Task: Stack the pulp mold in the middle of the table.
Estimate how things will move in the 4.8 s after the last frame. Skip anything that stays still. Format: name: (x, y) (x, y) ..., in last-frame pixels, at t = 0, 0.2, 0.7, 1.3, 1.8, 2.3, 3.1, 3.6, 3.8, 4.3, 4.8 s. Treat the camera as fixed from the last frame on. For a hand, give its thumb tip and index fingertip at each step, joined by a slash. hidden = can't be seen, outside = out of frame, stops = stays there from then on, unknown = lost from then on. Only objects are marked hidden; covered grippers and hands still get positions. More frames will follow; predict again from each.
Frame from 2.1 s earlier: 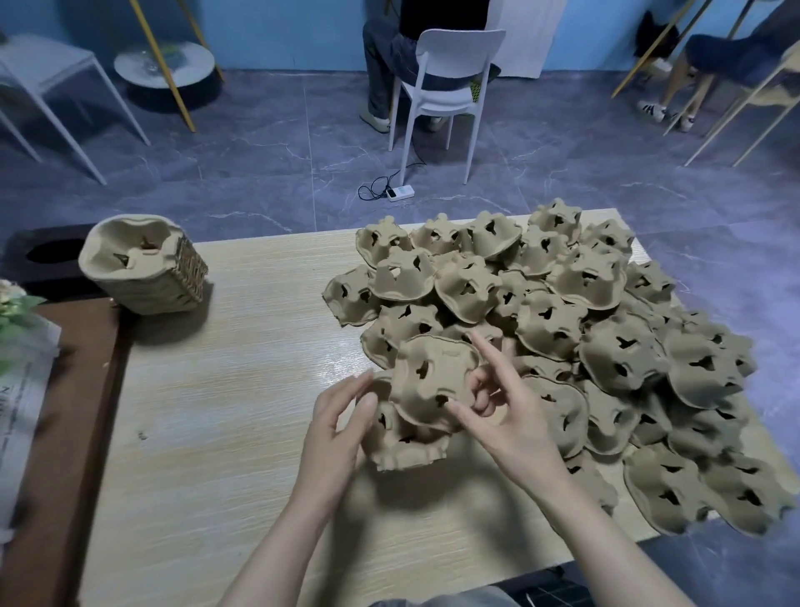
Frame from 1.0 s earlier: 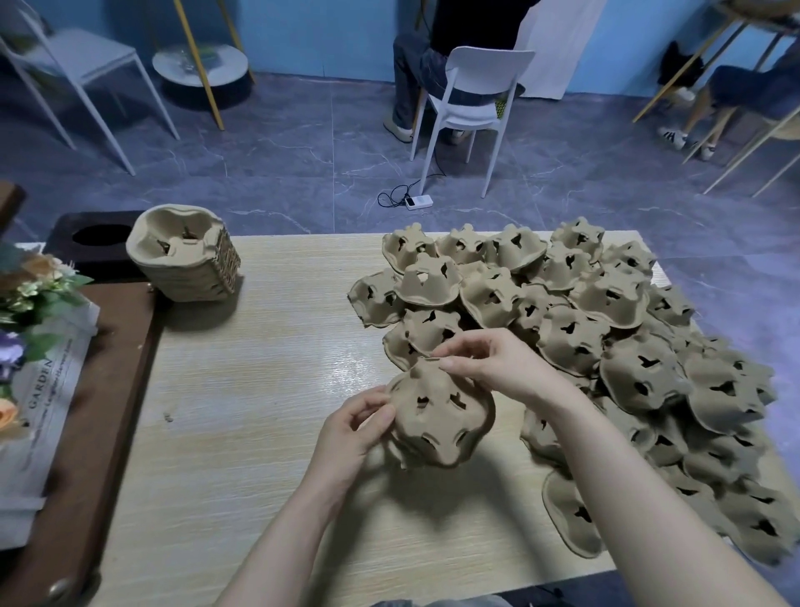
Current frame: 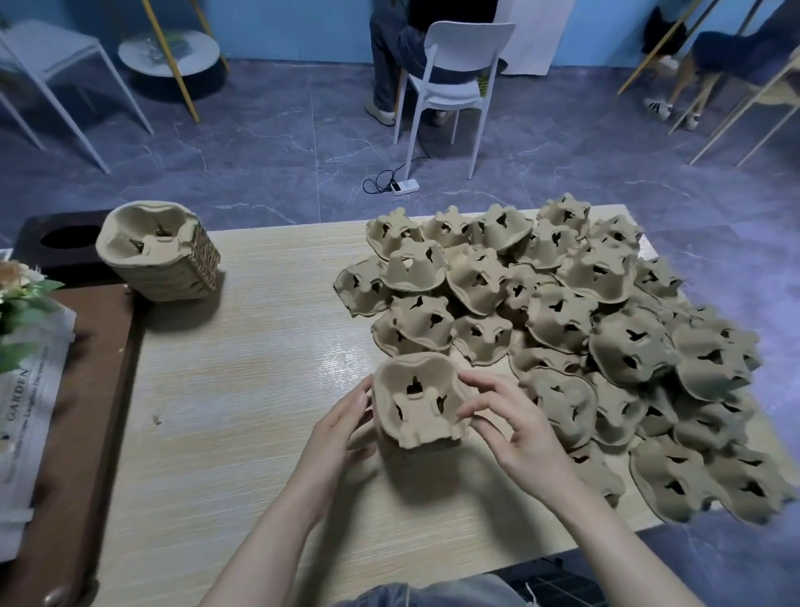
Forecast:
stack of brown pulp molds: (421, 432) (422, 431) (419, 420) (421, 417) (400, 418) (402, 417) (401, 436) (400, 422) (400, 425) (399, 421) (403, 416)
brown pulp cup holder: (420, 398) (423, 398) (420, 403) (423, 400) (401, 403) (403, 405) hidden hidden hidden hidden hidden
brown pulp cup holder: (560, 405) (560, 405) (560, 405) (560, 405) (546, 398) (496, 357) (412, 394) (404, 403) (404, 407) (408, 402) (412, 399)
left hand: (368, 392)/(381, 372) (393, 396)/(377, 367) (412, 425)/(385, 372) (410, 421)/(389, 372) (386, 422)/(369, 377) (380, 410)/(359, 365) (353, 396)/(367, 398) (360, 404)/(366, 413) (358, 400)/(367, 409) (362, 405)/(357, 405) (381, 410)/(369, 371)
right hand: (472, 421)/(459, 420) (475, 430)/(458, 425) (508, 421)/(511, 381) (538, 402)/(566, 370) (559, 394)/(557, 391) (541, 375)/(532, 373) (465, 383)/(448, 384) (449, 390)/(444, 363) (444, 410)/(443, 386) (449, 410)/(446, 394) (472, 352)/(472, 331)

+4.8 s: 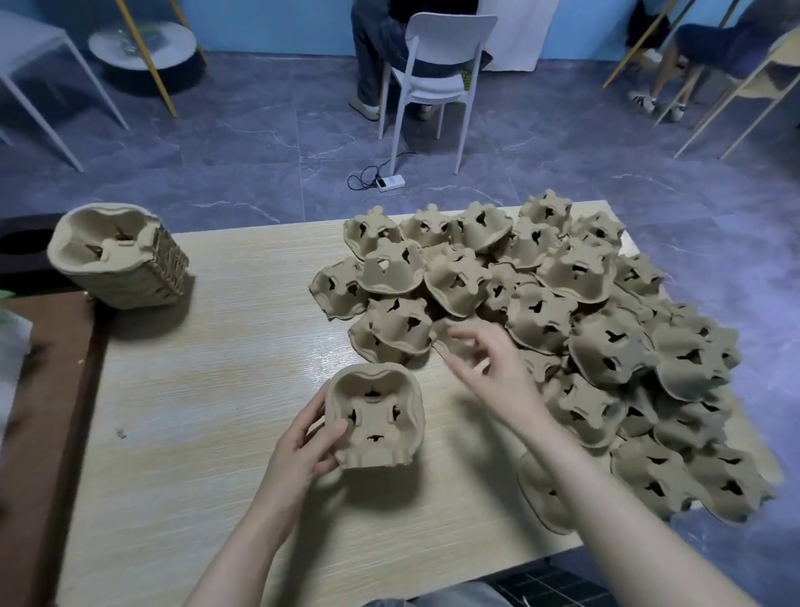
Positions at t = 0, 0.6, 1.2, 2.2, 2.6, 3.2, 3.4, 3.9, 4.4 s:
stack of brown pulp molds: (375, 426) (375, 422) (375, 422) (360, 436) (372, 443) (375, 436) (383, 433) (431, 436) (428, 430)
brown pulp cup holder: (456, 280) (451, 279) (467, 328) (400, 389) (373, 408) (376, 413) (383, 416) (434, 421) (430, 418)
brown pulp cup holder: (545, 492) (545, 492) (545, 492) (545, 492) (545, 492) (545, 492) (545, 492) (562, 484) (550, 447)
left hand: (352, 421)/(339, 380) (355, 409)/(344, 378) (345, 410)/(345, 386) (323, 401)/(348, 389) (317, 399)/(347, 395) (355, 423)/(344, 382) (362, 432)/(348, 385) (416, 426)/(403, 386) (405, 418)/(400, 387)
right hand: (447, 358)/(447, 335) (457, 285)/(467, 245) (458, 352)/(490, 297) (426, 443)/(422, 419) (420, 449)/(408, 409) (419, 438)/(414, 409) (452, 435)/(455, 402) (556, 478)/(576, 442) (532, 475)/(582, 406)

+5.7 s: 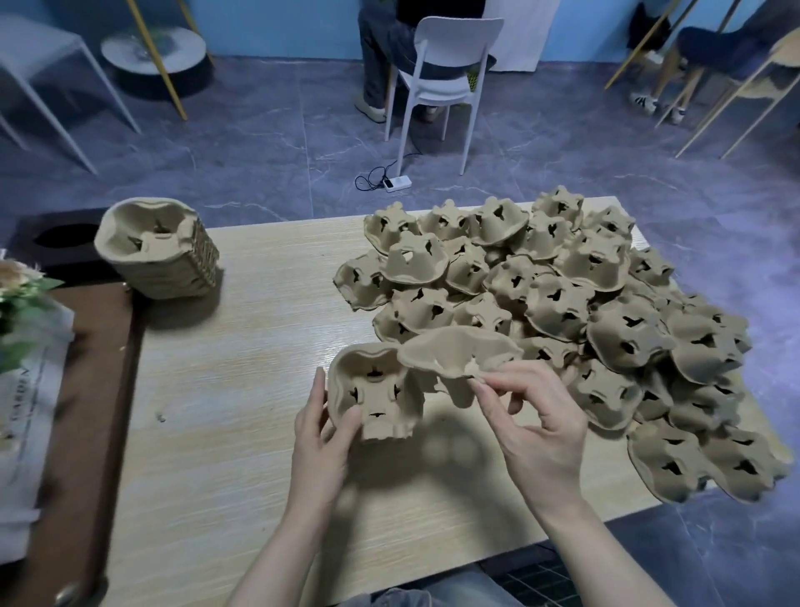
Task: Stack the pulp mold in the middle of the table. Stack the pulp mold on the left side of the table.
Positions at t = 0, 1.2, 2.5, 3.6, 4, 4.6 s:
stack of brown pulp molds: (374, 398) (378, 403) (176, 352) (146, 326) stops
brown pulp cup holder: (459, 360) (369, 384) (150, 338) (130, 313) stops
left hand: (363, 402)/(328, 362) (333, 376)/(329, 355) (173, 380)/(122, 375) (126, 357)/(93, 347) (167, 378)/(122, 369) (356, 474)/(350, 431)
right hand: (476, 385)/(479, 376) (401, 389)/(411, 369) (189, 357)/(201, 325) (166, 342)/(187, 313) (238, 337)/(258, 307) (406, 250)/(411, 223)

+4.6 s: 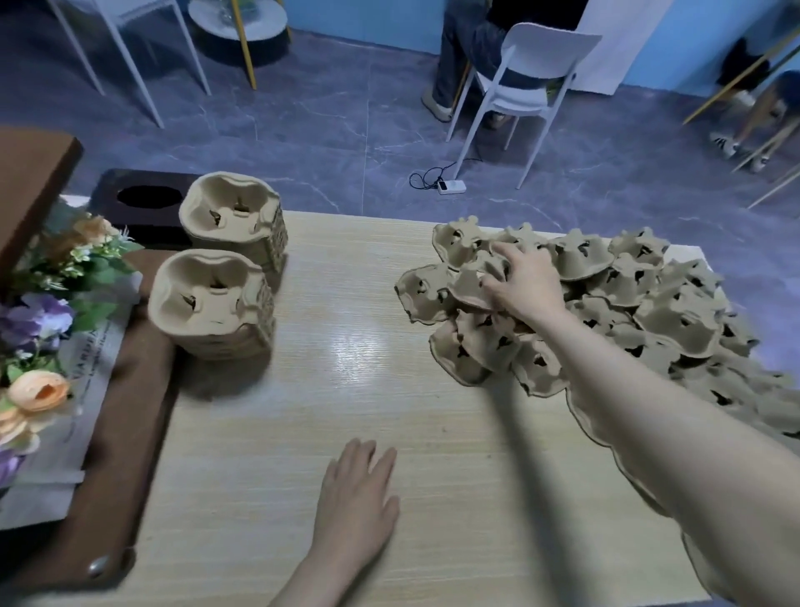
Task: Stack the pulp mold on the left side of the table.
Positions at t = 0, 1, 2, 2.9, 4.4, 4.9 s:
brown pulp cup holder: (480, 280) (504, 366) (498, 423) (465, 440) (470, 470) hidden
brown pulp cup holder: (489, 338) (489, 338) (489, 338) (480, 348) (495, 430) (483, 449)
left hand: (397, 499)/(394, 450) (476, 370)/(488, 368) (480, 401)/(466, 377) (448, 459)/(438, 418) (438, 444)/(446, 423) (457, 450)/(447, 424)
right hand: (485, 273)/(494, 244) (512, 409)/(554, 332) (563, 453)/(561, 426) (506, 356)/(496, 310) (535, 467)/(538, 453) (528, 481)/(523, 450)

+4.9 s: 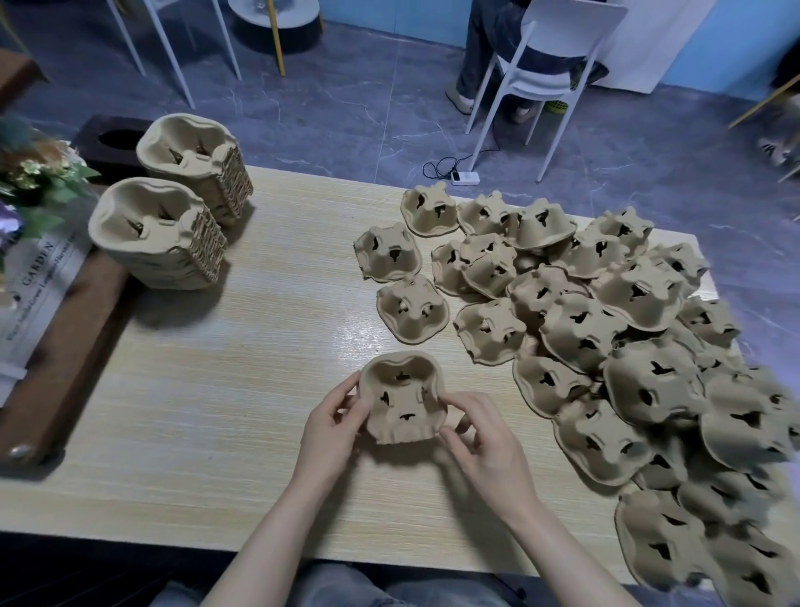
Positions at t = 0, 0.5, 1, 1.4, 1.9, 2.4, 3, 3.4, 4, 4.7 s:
brown pulp cup holder: (401, 397) (402, 399) (405, 389) (400, 391) (395, 393) (387, 385) (397, 389) (398, 389) (404, 392) hidden
brown pulp cup holder: (490, 330) (490, 330) (485, 326) (470, 342) (460, 338) (471, 364) (471, 383) (469, 390) (487, 377) (397, 383)
left hand: (370, 392)/(365, 366) (376, 400)/(364, 367) (377, 385)/(372, 356) (373, 383)/(369, 355) (363, 386)/(361, 357) (354, 382)/(351, 357) (365, 382)/(363, 357) (365, 383)/(364, 358) (371, 388)/(370, 359) (357, 381)/(358, 355)
right hand: (442, 432)/(437, 398) (438, 436)/(433, 399) (489, 340)/(493, 305) (476, 337)/(495, 299) (455, 358)/(484, 302) (473, 389)/(494, 346) (494, 403)/(497, 350) (483, 395)/(488, 363) (521, 377)/(527, 344) (435, 392)/(439, 361)

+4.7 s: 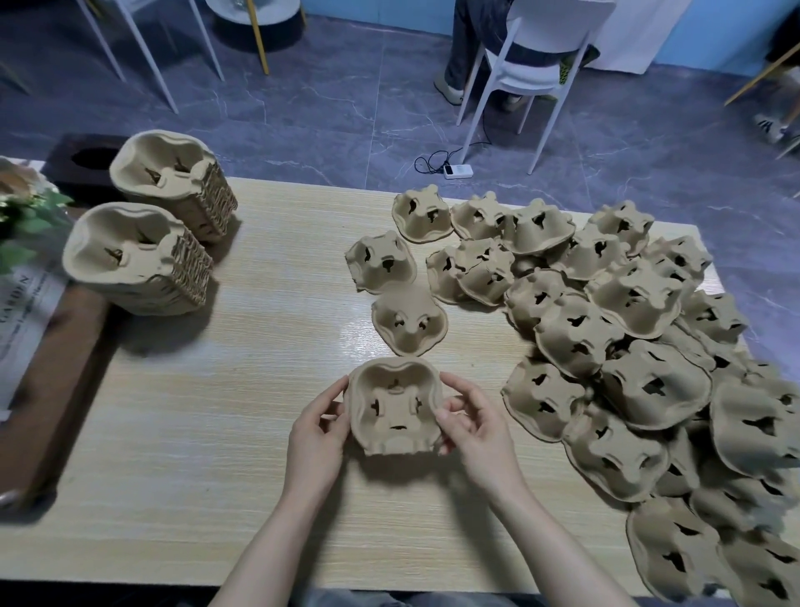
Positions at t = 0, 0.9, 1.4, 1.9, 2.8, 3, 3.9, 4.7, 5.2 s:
brown pulp cup holder: (395, 404) (369, 403) (359, 403) (360, 403) (366, 403) (366, 402) (377, 405) hidden hidden
brown pulp cup holder: (409, 319) (409, 319) (404, 321) (421, 333) (436, 380) (433, 361) (448, 370) (383, 397) (382, 404)
left hand: (354, 403)/(354, 376) (339, 400)/(331, 371) (327, 405)/(321, 370) (327, 403)/(322, 368) (331, 407)/(324, 371) (332, 407)/(325, 371) (344, 406)/(342, 371) (323, 386)/(341, 370) (347, 399)/(340, 369)
right hand: (435, 412)/(438, 379) (417, 348)/(417, 328) (396, 317)/(412, 272) (414, 358)/(439, 278) (421, 384)/(457, 331) (421, 379)/(469, 313) (467, 372)/(476, 364) (414, 447)/(411, 422) (420, 422)/(423, 399)

